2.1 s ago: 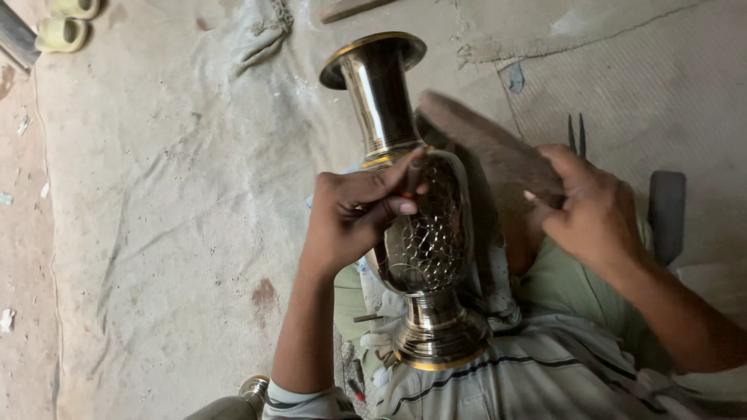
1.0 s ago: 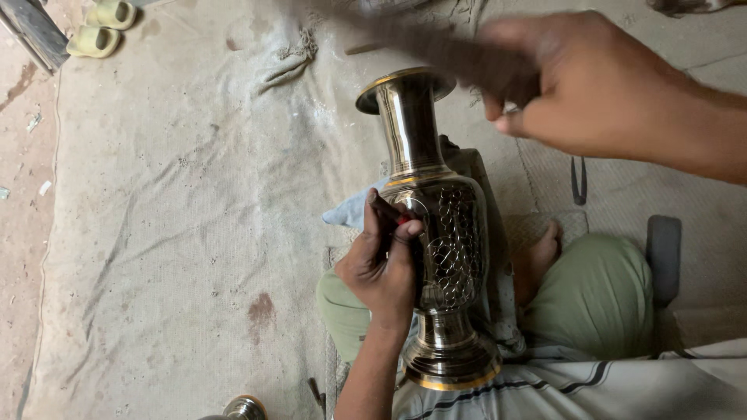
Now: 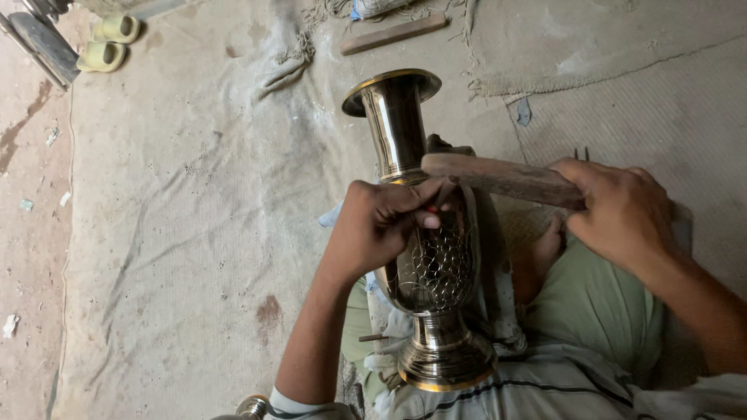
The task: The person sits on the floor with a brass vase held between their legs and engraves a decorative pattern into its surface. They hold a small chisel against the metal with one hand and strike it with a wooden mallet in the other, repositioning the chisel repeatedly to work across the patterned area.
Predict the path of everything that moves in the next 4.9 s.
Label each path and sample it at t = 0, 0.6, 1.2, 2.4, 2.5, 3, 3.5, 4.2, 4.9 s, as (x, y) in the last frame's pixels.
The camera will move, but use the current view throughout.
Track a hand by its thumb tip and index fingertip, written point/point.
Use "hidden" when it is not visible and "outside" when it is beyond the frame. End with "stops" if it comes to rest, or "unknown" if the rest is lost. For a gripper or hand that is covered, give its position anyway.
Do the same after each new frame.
wooden mallet stick: (537, 186) (549, 86) (459, 103) (523, 202) (618, 175) (529, 179) (595, 94) (527, 195) (496, 124)
small chisel with red band: (440, 197) (417, 199) (391, 209) (467, 210) (470, 211) (435, 203) (427, 198) (397, 193) (402, 197)
left hand: (436, 213)/(447, 178) (416, 212)/(421, 185) (408, 216)/(378, 190) (436, 231)/(469, 206) (433, 235)/(468, 220) (411, 225)/(436, 180) (430, 221)/(426, 178) (409, 212)/(407, 167) (404, 206)/(398, 173)
right hand: (572, 210)/(557, 169) (549, 166)/(537, 137) (518, 110)/(490, 96) (534, 233)/(536, 206) (531, 230)/(545, 218) (555, 195)/(543, 162) (566, 172)/(551, 124) (543, 235)/(540, 214) (537, 127)/(495, 101)

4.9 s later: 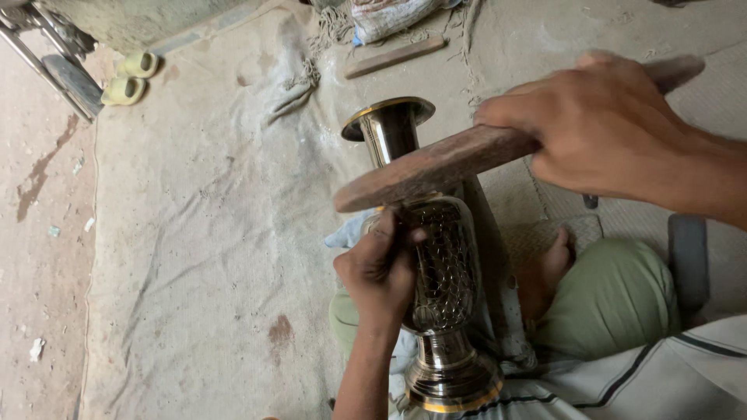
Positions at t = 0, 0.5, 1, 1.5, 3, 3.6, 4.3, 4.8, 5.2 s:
wooden mallet stick: (490, 145) (556, 163) (589, 175) (528, 164) (537, 222) (528, 208) (566, 195) (512, 142) (467, 117)
small chisel with red band: (402, 218) (444, 219) (458, 218) (413, 212) (449, 227) (420, 222) (450, 215) (394, 197) (386, 191)
left hand: (405, 226)/(396, 195) (431, 237)/(450, 201) (430, 236)/(469, 210) (413, 229)/(413, 194) (416, 239)/(450, 234) (422, 232)/(431, 206) (419, 234)/(456, 206) (412, 217)/(397, 184) (406, 210)/(379, 179)
right hand: (530, 146)/(488, 123) (548, 217)/(550, 192) (534, 234)/(542, 210) (561, 174)/(536, 151) (553, 241)/(551, 210) (569, 235)/(549, 206) (539, 234)/(546, 211) (563, 151)/(527, 133) (521, 113)/(471, 108)

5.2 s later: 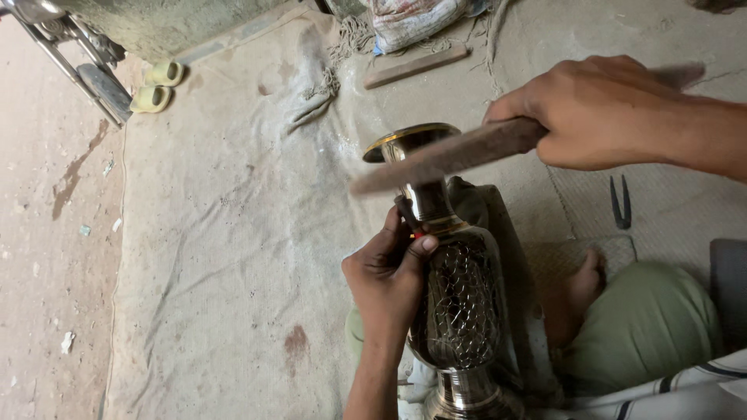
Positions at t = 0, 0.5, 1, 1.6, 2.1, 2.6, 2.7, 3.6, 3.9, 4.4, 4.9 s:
wooden mallet stick: (496, 140) (558, 116) (553, 228) (615, 199) (531, 179) (536, 159) (520, 167) (545, 215) (523, 226) (512, 151) (568, 148)
small chisel with red band: (409, 217) (446, 213) (460, 237) (473, 233) (435, 214) (405, 218) (352, 219) (364, 232) (417, 238) (418, 248) (448, 240)
left hand: (429, 237)/(402, 204) (447, 246)/(453, 227) (452, 256)/(469, 222) (453, 251)/(486, 229) (437, 239)/(441, 201) (416, 240)/(403, 213) (371, 231)/(355, 205) (383, 243)/(360, 211) (437, 253)/(406, 215) (434, 252)/(401, 228) (439, 264)/(448, 220)
right hand: (556, 139)/(500, 131) (554, 198)/(549, 165) (601, 256)/(580, 214) (565, 250)/(583, 249) (581, 203)/(556, 186) (602, 170)/(548, 143) (543, 221)/(538, 187) (540, 276)/(560, 247) (545, 263)/(551, 227) (557, 169)/(521, 144) (585, 205)/(571, 173)

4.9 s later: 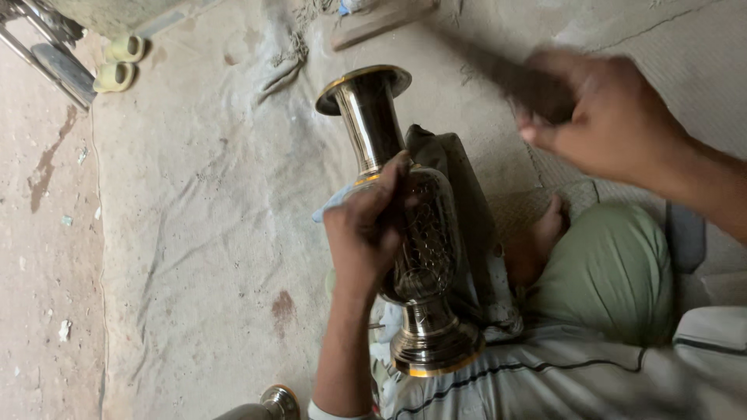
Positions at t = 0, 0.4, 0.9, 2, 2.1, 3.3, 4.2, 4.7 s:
wooden mallet stick: (514, 79) (578, 163) (511, 221) (519, 130) (519, 93) (392, 79) (419, 68) (484, 94)
small chisel with red band: (403, 180) (440, 194) (434, 212) (402, 183) (389, 186) (357, 177) (363, 166) (399, 164)
left hand: (397, 206)/(400, 159) (412, 220)/(447, 182) (418, 215)/(450, 198) (399, 199)/(402, 165) (396, 198)/(391, 168) (379, 186)/(347, 160) (383, 181)/(357, 152) (403, 180)/(409, 153)
right hand: (532, 136)/(517, 105) (527, 218)/(533, 194) (519, 238)/(528, 221) (521, 170)/(514, 136) (516, 157)/(507, 124) (447, 75)/(401, 66) (470, 76)/(425, 59) (509, 126)/(483, 93)

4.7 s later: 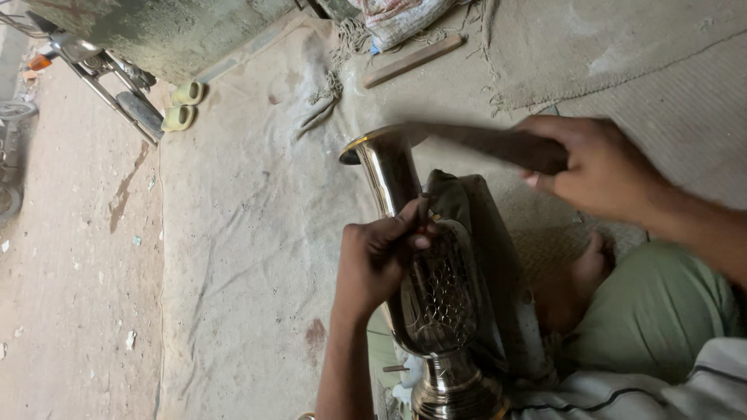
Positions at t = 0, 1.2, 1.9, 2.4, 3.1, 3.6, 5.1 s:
wooden mallet stick: (508, 145) (524, 226) (559, 157) (514, 153) (432, 115) (479, 124) (534, 209)
small chisel with red band: (421, 216) (446, 214) (440, 211) (416, 205) (382, 224) (385, 223) (445, 220)
left hand: (425, 232)/(431, 206) (434, 238)/(457, 211) (433, 234)/(446, 196) (421, 228)/(419, 195) (398, 235)/(373, 210) (400, 233)/(378, 207) (434, 239)/(455, 212)
right hand: (535, 176)/(507, 144) (546, 249)/(534, 214) (543, 220)/(545, 187) (528, 188)/(506, 155) (479, 125)/(429, 83) (525, 117)/(471, 97) (549, 224)/(558, 202)

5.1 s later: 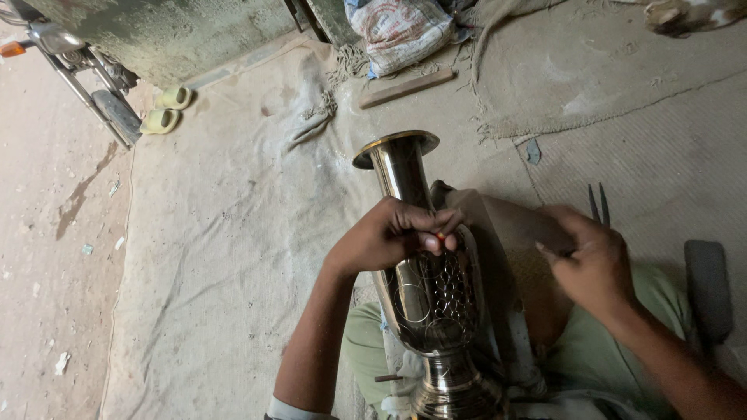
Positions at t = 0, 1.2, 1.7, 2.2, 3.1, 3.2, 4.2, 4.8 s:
wooden mallet stick: (525, 224) (442, 156) (442, 126) (446, 134) (578, 155) (535, 227) (521, 247) (575, 279)
small chisel with red band: (449, 226) (392, 250) (395, 236) (402, 232) (445, 233) (452, 238) (444, 220) (324, 247)
left hand: (438, 244)/(459, 219) (407, 254)/(383, 229) (413, 243)/(384, 219) (409, 240)/(403, 218) (435, 250)/(452, 217) (438, 254)/(460, 222) (430, 234)/(448, 207) (334, 261)/(324, 234)
right hand: (538, 239)/(546, 218) (517, 156)/(465, 134) (500, 143)/(451, 105) (527, 158)/(476, 137) (547, 226)/(542, 194) (548, 240)/(548, 211) (539, 282)/(542, 258) (547, 296)/(551, 281)

